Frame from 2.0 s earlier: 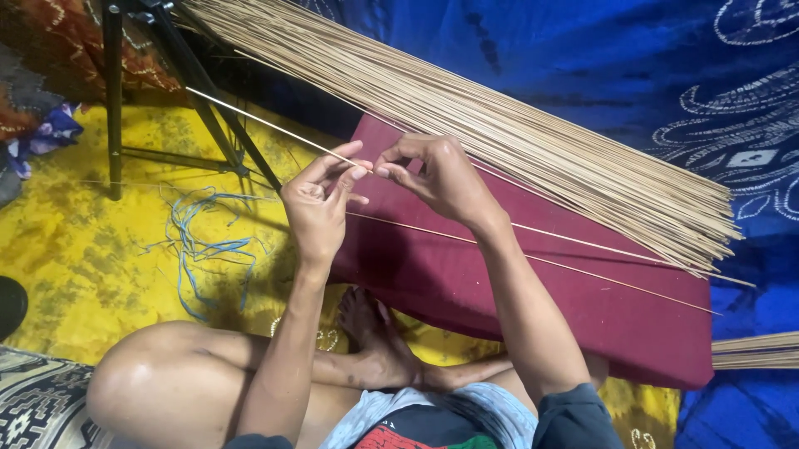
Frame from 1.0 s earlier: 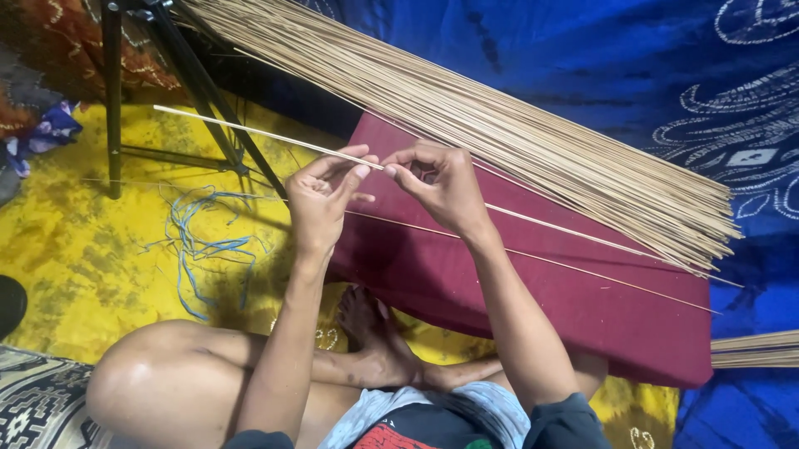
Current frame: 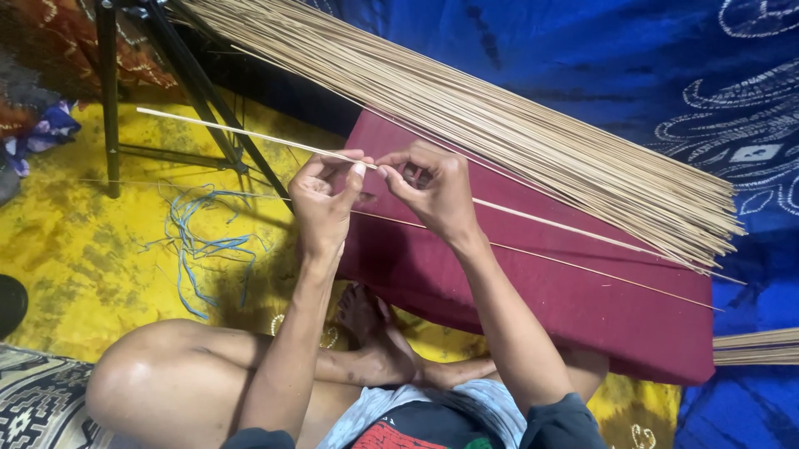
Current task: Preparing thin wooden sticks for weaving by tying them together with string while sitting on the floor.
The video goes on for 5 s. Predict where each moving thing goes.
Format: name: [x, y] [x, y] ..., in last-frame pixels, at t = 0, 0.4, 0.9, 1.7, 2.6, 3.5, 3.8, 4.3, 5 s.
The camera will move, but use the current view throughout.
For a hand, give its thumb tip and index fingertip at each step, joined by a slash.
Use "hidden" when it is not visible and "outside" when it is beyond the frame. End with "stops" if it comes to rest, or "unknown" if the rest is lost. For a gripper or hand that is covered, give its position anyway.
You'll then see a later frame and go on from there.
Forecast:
long thin wooden stick: [376, 167] [376, 167] [373, 166] [376, 165] [373, 166] [392, 192] [392, 190] [397, 192] [399, 194]
left hand: [364, 165]/[360, 154] [370, 170]/[366, 154] [372, 169]/[366, 156] [348, 154]/[344, 140] [360, 157]/[356, 153] [379, 196]/[384, 192] [379, 193]/[381, 192] [376, 190]/[376, 188] [385, 195]/[384, 195]
right hand: [382, 169]/[379, 164] [380, 168]/[384, 166] [378, 170]/[379, 167] [382, 172]/[383, 162] [377, 166]/[376, 168] [400, 200]/[399, 191] [401, 196]/[401, 190] [411, 199]/[409, 190] [411, 194]/[409, 193]

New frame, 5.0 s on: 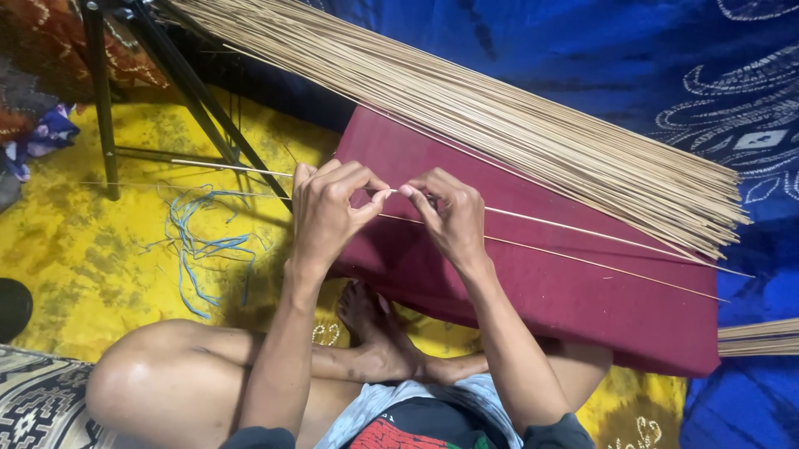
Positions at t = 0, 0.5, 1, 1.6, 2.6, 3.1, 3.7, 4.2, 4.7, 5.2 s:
right hand: [407, 190]/[405, 190] [412, 204]/[410, 194] [407, 196]/[408, 196] [406, 204]/[404, 196] [409, 209]/[408, 197] [409, 198]/[410, 198] [411, 205]/[411, 196] [416, 191]/[416, 196] [418, 205]/[415, 200] [425, 202]/[421, 196]

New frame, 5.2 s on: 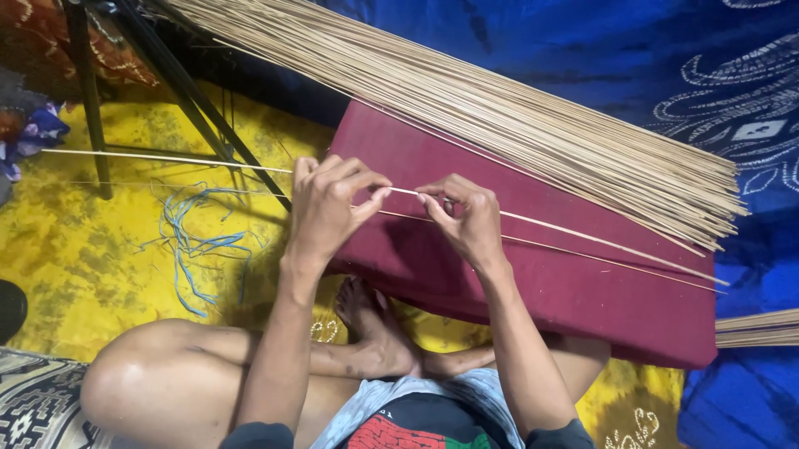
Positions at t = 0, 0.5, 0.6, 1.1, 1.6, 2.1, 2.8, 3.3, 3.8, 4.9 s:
long thin wooden stick: [403, 191] [406, 193] [407, 192] [405, 171] [427, 185] [430, 179] [431, 183] [413, 180] [398, 175] [405, 174]
left hand: [380, 191]/[382, 188] [392, 194]/[392, 194] [393, 193]/[393, 193] [357, 151]/[341, 125] [409, 180]/[410, 172] [401, 176]/[403, 161] [387, 171]/[389, 158] [367, 163]/[372, 156] [367, 164]/[371, 153] [381, 173]/[386, 160]
right hand: [423, 199]/[418, 193] [417, 198]/[418, 198] [416, 198]/[419, 198] [444, 185]/[441, 184] [445, 192]/[440, 185] [471, 189]/[468, 183] [469, 192]/[461, 191] [433, 188]/[426, 181] [409, 181]/[404, 174] [417, 174]/[411, 175]

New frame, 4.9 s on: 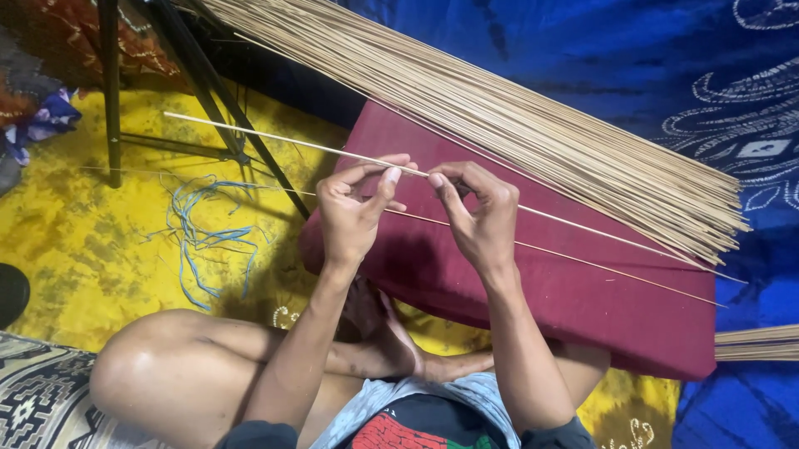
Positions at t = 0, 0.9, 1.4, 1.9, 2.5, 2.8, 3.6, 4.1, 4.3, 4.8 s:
long thin wooden stick: [422, 173] [429, 180] [428, 188] [423, 189] [421, 190] [420, 187] [409, 177] [405, 179] stops
left hand: [398, 171]/[403, 158] [410, 177]/[418, 169] [413, 182]/[419, 175] [398, 178]/[411, 177] [392, 177]/[403, 175] [390, 174]/[400, 175] [399, 182]/[408, 182] [395, 188]/[399, 188] [397, 188]/[399, 188] [395, 178]/[396, 178]
right hand: [434, 173]/[427, 174] [444, 183]/[435, 190] [442, 188]/[434, 198] [433, 191]/[425, 197] [432, 196]/[424, 207] [436, 191]/[424, 205] [415, 183]/[419, 179] [412, 177]/[411, 184] stops

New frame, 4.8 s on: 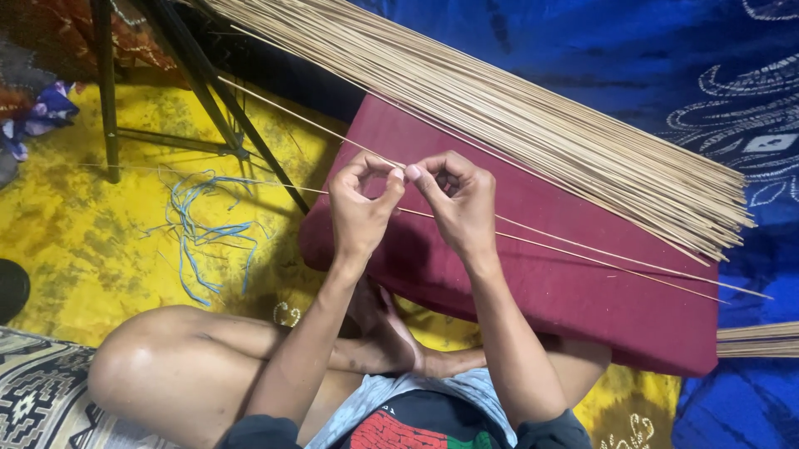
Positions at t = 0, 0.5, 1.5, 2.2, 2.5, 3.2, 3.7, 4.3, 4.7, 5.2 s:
long thin wooden stick: [404, 167] [404, 168] [409, 165] [407, 160] [409, 159] [403, 178] [415, 181] [408, 186] [413, 180] [405, 186]
left hand: [396, 173]/[397, 173] [395, 170]/[396, 173] [409, 168]/[399, 156] [363, 150]/[364, 155] [288, 136]/[254, 87] [389, 179]/[391, 175] [372, 173]/[377, 169] [396, 183]/[395, 185] [388, 175]/[391, 175] [395, 180]/[390, 181]
right hand: [409, 172]/[412, 175] [409, 169]/[412, 174] [415, 165]/[416, 172] [421, 163]/[422, 163] [426, 164]/[421, 166] [409, 183]/[408, 178] [437, 184]/[438, 181] [419, 192]/[418, 186] [431, 180]/[431, 180] [414, 190]/[414, 186]

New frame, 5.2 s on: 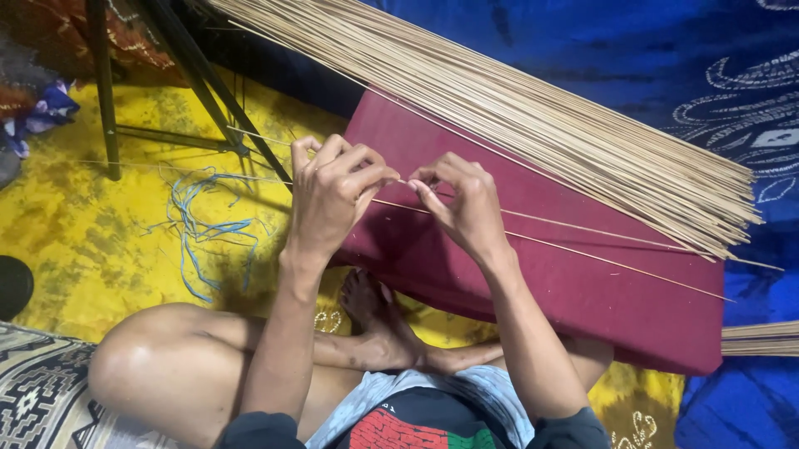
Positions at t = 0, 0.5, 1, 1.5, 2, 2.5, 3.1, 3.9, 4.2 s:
long thin wooden stick: [404, 182] [402, 177] [402, 159] [402, 171] [401, 166] [415, 160] [402, 157] [400, 158] [406, 154]
left hand: [394, 177]/[389, 178] [393, 173]/[387, 171] [390, 150]/[383, 145] [393, 158]/[390, 147] [395, 160]/[387, 144] [369, 142]/[359, 134] [388, 153]/[380, 142] [382, 151]/[376, 144] [381, 150]/[377, 146]
right hand: [413, 186]/[414, 182] [413, 177]/[407, 179] [410, 167]/[409, 160] [419, 171]/[425, 173] [406, 171]/[417, 172] [445, 126]/[416, 128] [411, 164]/[411, 159] [407, 158]/[407, 157] [419, 148]/[421, 148]

